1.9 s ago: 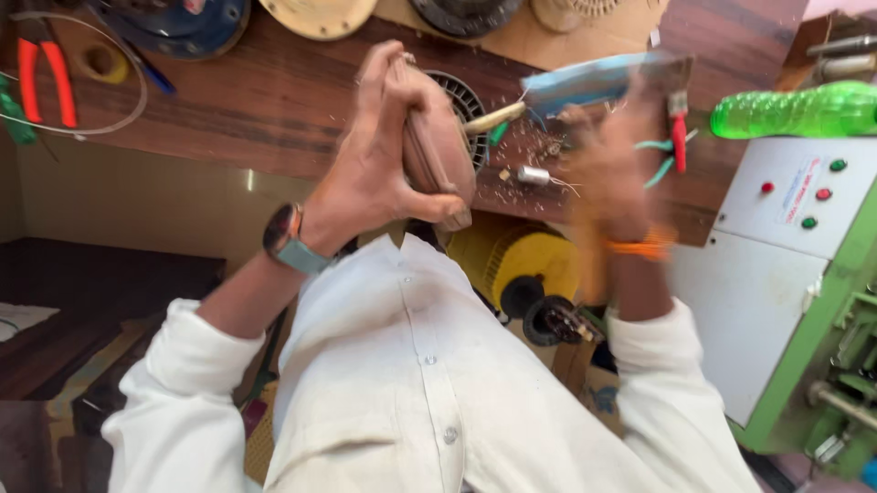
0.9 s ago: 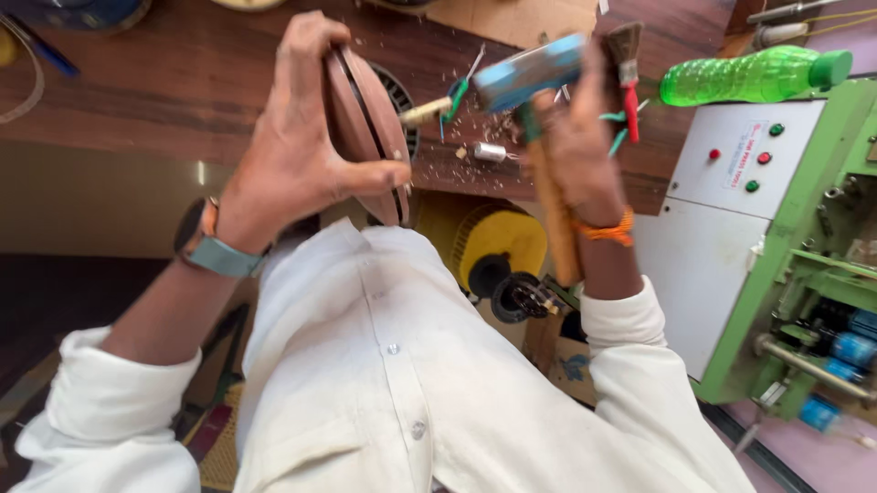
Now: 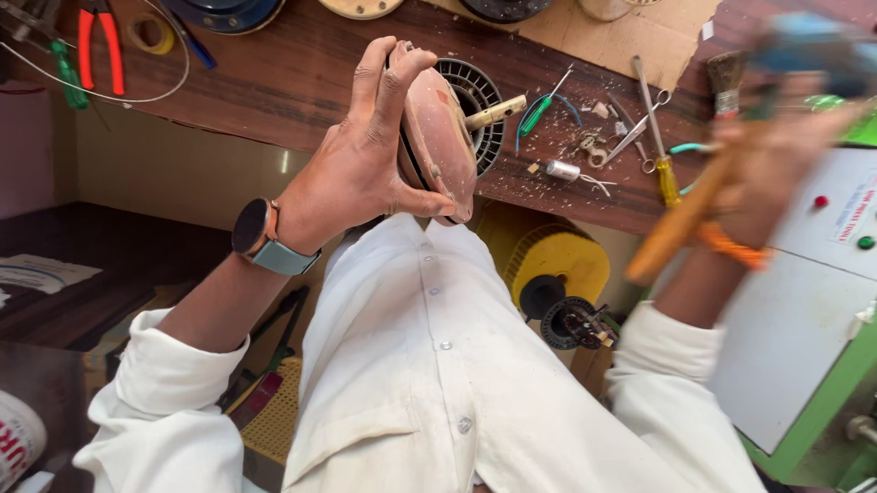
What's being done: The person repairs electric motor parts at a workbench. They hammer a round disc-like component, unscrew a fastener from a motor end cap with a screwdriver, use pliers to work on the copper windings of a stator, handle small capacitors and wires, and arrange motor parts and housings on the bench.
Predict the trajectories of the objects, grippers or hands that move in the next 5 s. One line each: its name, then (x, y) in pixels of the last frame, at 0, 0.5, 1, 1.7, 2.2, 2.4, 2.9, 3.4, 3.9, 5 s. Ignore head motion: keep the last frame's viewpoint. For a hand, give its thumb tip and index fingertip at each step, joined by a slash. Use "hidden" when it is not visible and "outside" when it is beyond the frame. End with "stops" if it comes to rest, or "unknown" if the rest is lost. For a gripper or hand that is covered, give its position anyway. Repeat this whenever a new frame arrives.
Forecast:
blue-headed hammer with wooden handle: (747, 134) (675, 171) (638, 242) (689, 232) (697, 232) (697, 232) (697, 232) (697, 232) (695, 241) (728, 197)
pink round motor cover: (443, 137) (486, 119) (495, 119) (504, 110) (490, 106) (497, 109) (527, 106) (541, 115) (538, 121) (521, 126)
pink motor housing with copper stator and shaft: (411, 148) (489, 122) (510, 113) (505, 106) (495, 102) (502, 106) (498, 112) (517, 116) (512, 124) (493, 133)
left hand: (444, 215)/(428, 54) (470, 183)/(445, 59) (506, 133)/(519, 91) (507, 108)/(512, 69) (440, 181)/(424, 79) (449, 183)/(420, 82) (499, 185)/(524, 54) (509, 188)/(583, 44) (499, 201)/(588, 40) (490, 220)/(549, 57)
right hand: (778, 93)/(782, 75) (708, 132)/(764, 106) (661, 202)/(686, 201) (746, 211)/(736, 223) (696, 145)/(692, 117) (544, 102)/(517, 61) (676, 72)/(630, 69) (667, 149)/(669, 146) (695, 213)/(774, 235) (738, 175)/(808, 162)

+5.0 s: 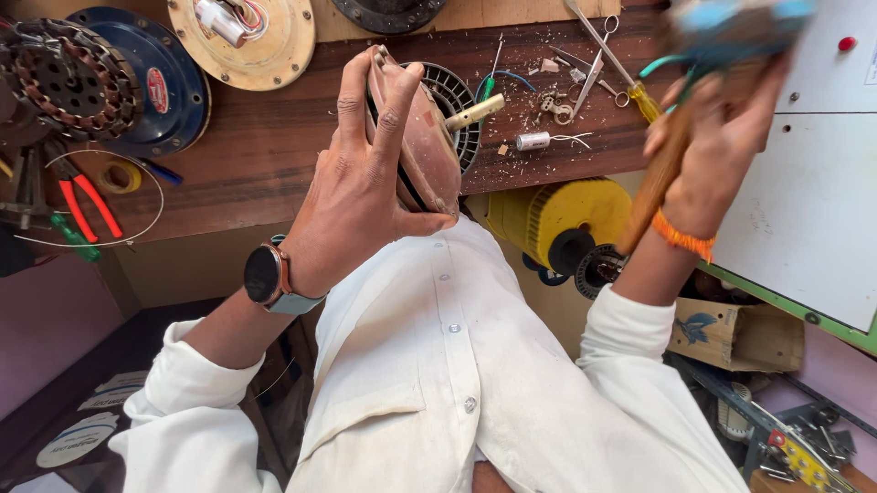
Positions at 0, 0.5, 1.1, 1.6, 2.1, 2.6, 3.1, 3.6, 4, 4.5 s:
blue-headed hammer with wooden handle: (685, 110) (663, 77) (532, 138) (543, 123) (573, 98) (539, 89) (644, 84) (659, 165) (698, 146) (688, 133)
pink round motor cover: (429, 140) (416, 144) (381, 162) (387, 155) (380, 145) (368, 149) (336, 185) (379, 143) (383, 126) (409, 72)
pink motor housing with copper stator and shaft: (404, 157) (392, 160) (354, 179) (362, 167) (347, 160) (336, 165) (362, 165) (394, 137) (391, 123) (418, 64)
left hand: (443, 231)/(418, 72) (452, 235)/(385, 89) (441, 236)/(370, 118) (442, 236)/(407, 108) (448, 231)/(400, 112) (438, 213)/(372, 109) (391, 262)/(322, 151) (393, 243)/(327, 145) (378, 210)/(320, 109) (412, 166)/(354, 58)
right hand: (689, 81)/(771, 30) (653, 46)/outside (549, 99)/(603, 24) (553, 96)/(613, 13) (571, 65)/outside (541, 69)/outside (660, 43)/outside (675, 129)/(700, 103) (730, 78)/(722, 88) (716, 84)/(745, 79)

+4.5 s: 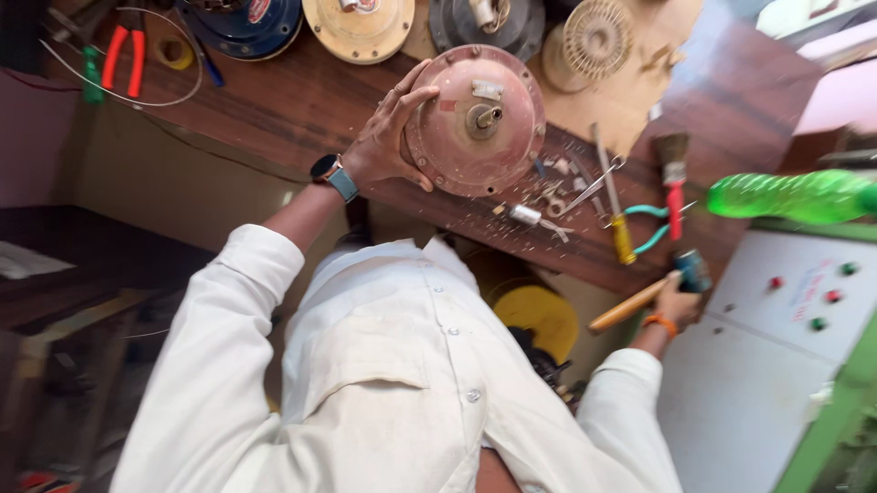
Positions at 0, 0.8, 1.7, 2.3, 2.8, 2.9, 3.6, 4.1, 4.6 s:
pink round motor cover: (474, 120) (511, 129) (486, 156) (484, 160) (481, 157) (483, 157) (481, 158) (484, 159) (484, 151)
pink motor housing with copper stator and shaft: (484, 119) (526, 125) (499, 145) (476, 151) (471, 151) stops
left hand: (435, 195)/(441, 87) (447, 184)/(477, 86) (497, 157)/(509, 132) (482, 163)/(497, 148) (479, 156)/(487, 147) (481, 158)/(486, 151) (471, 163)/(484, 140) (476, 163)/(486, 142) (477, 156)/(487, 141)
right hand: (685, 264)/(707, 272) (575, 126)/(572, 109) (540, 186)/(546, 169) (569, 223)/(566, 217) (506, 159)/(522, 144) (494, 156)/(515, 146) (492, 203)/(505, 188) (494, 202)/(503, 187) (494, 192)/(501, 182)

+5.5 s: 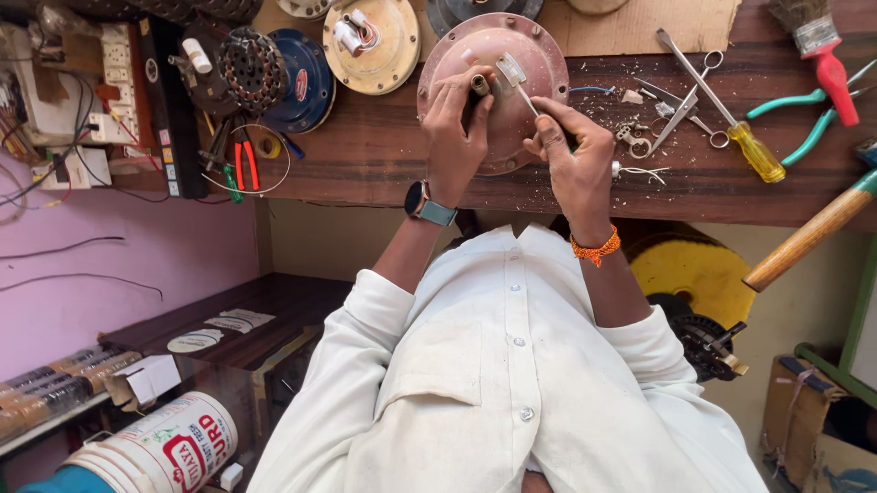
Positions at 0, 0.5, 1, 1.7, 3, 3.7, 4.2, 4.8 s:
pink round motor cover: (493, 93) (494, 91) (491, 95) (488, 96) (481, 92) (499, 88) (504, 89) (496, 36)
small green-handled screwdriver: (540, 118) (523, 133) (522, 138) (521, 141) (573, 135) hidden hidden hidden
left hand: (489, 97)/(486, 72) (485, 94)/(485, 63) (479, 97)/(479, 71) (475, 98)/(478, 74) (429, 101)/(429, 75) (423, 104)/(428, 84) (427, 88)/(409, 59) (383, 37)/outside
right hand: (538, 119)/(532, 101) (521, 129)/(512, 116) (517, 131)/(509, 119) (516, 134)/(508, 122) (576, 119)/(565, 111) (563, 51)/(566, 40) (572, 58)/(577, 44) (627, 13)/outside

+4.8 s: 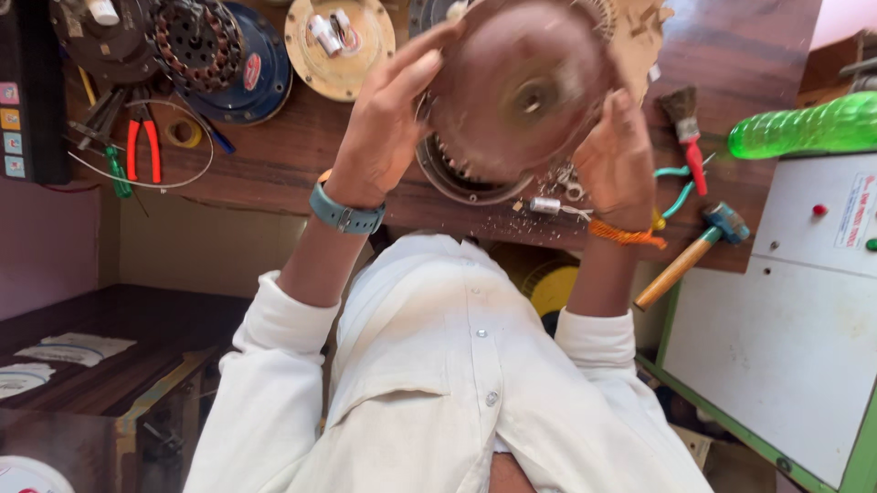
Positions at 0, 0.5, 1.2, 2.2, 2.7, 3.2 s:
pink round motor cover: (523, 90) (686, 110) (650, 125) stops
left hand: (429, 66)/(452, 31) (439, 79)/(457, 55) (406, 173)/(418, 166) (406, 192)/(410, 182) (387, 168)/(395, 168) (403, 157)/(413, 156)
right hand: (617, 98)/(600, 72) (718, 121)/(738, 83) (620, 146)/(631, 122) (568, 222)/(560, 214) (526, 252)/(521, 250) (524, 238)/(521, 230)

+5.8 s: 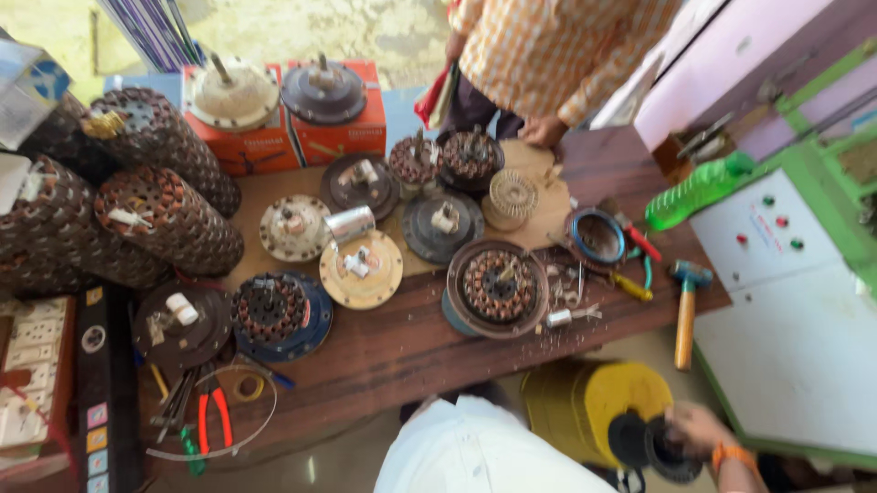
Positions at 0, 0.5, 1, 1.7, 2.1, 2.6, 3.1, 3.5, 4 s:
right hand: (649, 402)/(645, 396) (626, 370)/(620, 363) (610, 389)/(603, 381) (583, 427)/(582, 423) (591, 485)/(583, 478) (620, 471)/(612, 463) (605, 458)/(598, 455) (638, 391)/(630, 378) (621, 374)/(611, 364)

